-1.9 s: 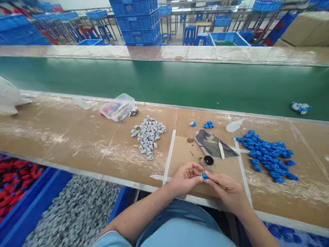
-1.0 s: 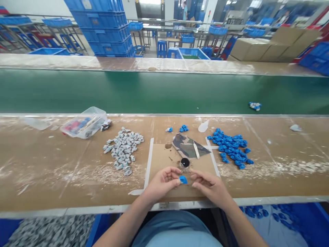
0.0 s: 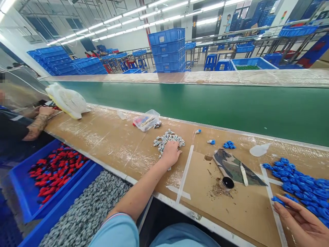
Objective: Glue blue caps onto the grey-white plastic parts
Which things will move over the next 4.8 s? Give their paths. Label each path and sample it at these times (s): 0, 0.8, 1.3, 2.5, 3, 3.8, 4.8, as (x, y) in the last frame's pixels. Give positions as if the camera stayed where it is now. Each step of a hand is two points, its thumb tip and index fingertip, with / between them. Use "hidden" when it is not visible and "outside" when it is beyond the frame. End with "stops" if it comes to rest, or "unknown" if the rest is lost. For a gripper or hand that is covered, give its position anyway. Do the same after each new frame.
blue plastic cap: (278, 200) (233, 183) (236, 182) (225, 193) (222, 198) (224, 201) (202, 153)
grey-white plastic part: hidden (208, 179) (212, 185) (216, 192) (216, 197) (219, 201) (199, 153)
left hand: (180, 151)/(181, 147) (210, 176)/(210, 174) (219, 190)/(216, 183) (221, 195)/(219, 191) (218, 200)/(222, 193) (225, 200)/(221, 205) (200, 154)/(201, 155)
right hand: (271, 203)/(270, 195) (238, 188)/(232, 182) (238, 184)/(235, 179) (230, 197)/(226, 189) (227, 202)/(221, 197) (228, 207)/(223, 200) (293, 205)/(286, 197)

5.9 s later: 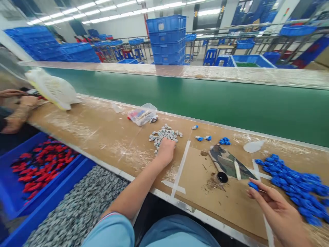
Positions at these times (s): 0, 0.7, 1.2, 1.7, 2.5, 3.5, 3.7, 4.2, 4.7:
blue plastic cap: (253, 186) (227, 176) (218, 186) (216, 191) (207, 155) (203, 140) stops
grey-white plastic part: hidden (209, 181) (213, 186) (212, 190) (204, 156) (200, 138) stops
blue plastic cap: hidden hidden hidden hidden hidden (274, 190) (251, 184) (227, 177) (230, 176)
grey-white plastic part: hidden hidden hidden hidden hidden hidden (180, 160) (212, 183) (213, 183)
left hand: (173, 147)/(175, 148) (213, 185)/(210, 181) (217, 191)/(213, 182) (218, 196)/(215, 185) (204, 158)/(203, 153) (169, 155)/(172, 154) (180, 161)/(182, 158) (217, 188)/(215, 181) (215, 185)/(215, 181)
right hand: (249, 190)/(248, 179) (231, 180)/(226, 173) (222, 190)/(217, 183) (221, 194)/(212, 189) (272, 186)/(268, 183) (269, 187)/(267, 183) (253, 188)/(249, 181) (232, 182)/(227, 176) (232, 179)/(228, 174)

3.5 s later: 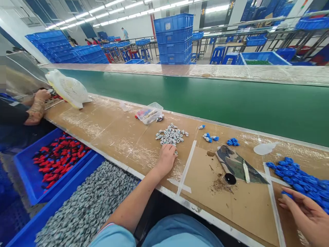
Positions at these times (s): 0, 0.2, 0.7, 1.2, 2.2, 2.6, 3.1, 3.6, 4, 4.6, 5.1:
blue plastic cap: (287, 195) (261, 187) (235, 179) (238, 178) (225, 192) (224, 186) hidden hidden hidden hidden hidden
grey-white plastic part: hidden (186, 159) (218, 184) (219, 183) (220, 191) (219, 185) hidden hidden hidden hidden hidden
bunch of blue-capped parts: hidden hidden hidden hidden hidden hidden (208, 137) (216, 133) (226, 110) (230, 109) (230, 109)
blue plastic cap: hidden hidden hidden hidden hidden hidden (287, 184) (285, 189) (284, 193) (264, 188) (256, 188)
left hand: (174, 154)/(178, 153) (186, 160)/(188, 157) (224, 189)/(222, 182) (222, 187)/(222, 182) (228, 198)/(225, 184) (223, 185)/(220, 176) (200, 141)/(202, 133) (219, 137)/(216, 127) (223, 114)/(220, 111) (190, 133)/(193, 130) (186, 136)/(189, 138)
right hand: (281, 192)/(279, 188) (263, 192)/(259, 184) (240, 184)/(234, 177) (240, 181)/(235, 176) (229, 196)/(222, 191) (240, 194)/(234, 185) (283, 181)/(280, 179) unknown

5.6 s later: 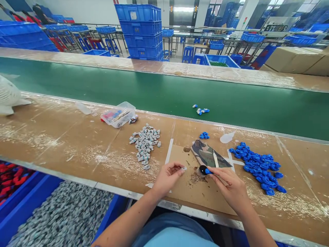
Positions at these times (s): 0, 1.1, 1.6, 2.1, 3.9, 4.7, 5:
blue plastic cap: (208, 171) (201, 182) (199, 186) (189, 155) (182, 131) stops
grey-white plastic part: (184, 169) (197, 182) (195, 186) (186, 156) (179, 132) stops
blue plastic cap: hidden hidden hidden hidden (229, 177) (221, 180) (219, 182)
grey-white plastic part: hidden hidden hidden hidden hidden (187, 174) (193, 177)
left hand: (186, 171)/(184, 168) (200, 187)/(198, 177) (202, 189)/(199, 179) (189, 157)/(187, 152) (156, 153)/(158, 147) (191, 177)/(187, 172) (198, 182)/(192, 176)
right hand: (213, 175)/(207, 170) (204, 186)/(198, 181) (202, 190)/(197, 185) (246, 173)/(244, 168) (225, 181)/(227, 176) (219, 183)/(216, 175) (218, 185)/(218, 179)

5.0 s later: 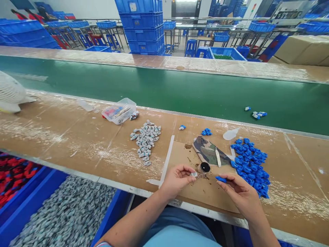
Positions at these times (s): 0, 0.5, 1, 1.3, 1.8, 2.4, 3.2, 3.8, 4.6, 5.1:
blue plastic cap: (222, 179) (221, 178) (223, 175) (217, 171) (207, 167) (211, 169) (198, 180) (190, 145) (184, 132) (184, 132)
grey-white plastic part: (194, 174) (194, 175) (194, 174) (194, 173) (193, 174) (195, 176) (195, 182) (186, 146) (181, 132) (181, 132)
blue plastic cap: hidden hidden hidden hidden hidden hidden hidden (235, 164) (224, 166) (216, 168)
grey-white plastic part: hidden hidden hidden hidden hidden hidden hidden hidden (147, 164) (178, 171)
left hand: (200, 179)/(193, 173) (197, 180)/(193, 171) (197, 178)/(195, 172) (197, 177)/(196, 171) (197, 177)/(197, 172) (198, 180)/(197, 173) (201, 184)/(199, 176) (187, 147)/(188, 143) (146, 168)/(151, 163) (177, 173)/(181, 169)
right hand: (220, 182)/(220, 177) (220, 183)/(219, 180) (223, 179)/(221, 172) (219, 173)/(213, 167) (213, 170)/(207, 166) (213, 170)/(211, 167) (203, 184)/(199, 182) (239, 168)/(235, 163) unknown

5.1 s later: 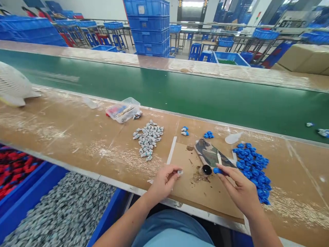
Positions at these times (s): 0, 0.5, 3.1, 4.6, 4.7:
blue plastic cap: (218, 171) (213, 169) (188, 136) stops
grey-white plastic part: (180, 172) (198, 177) (185, 134) stops
grey-white plastic part: hidden hidden (150, 159) (200, 181) (200, 181)
left hand: (179, 174)/(183, 171) (197, 179)/(200, 174) (150, 162)/(153, 160) (203, 184)/(203, 173) (203, 183)/(204, 173)
right hand: (221, 174)/(216, 166) (214, 171)/(213, 167) unknown

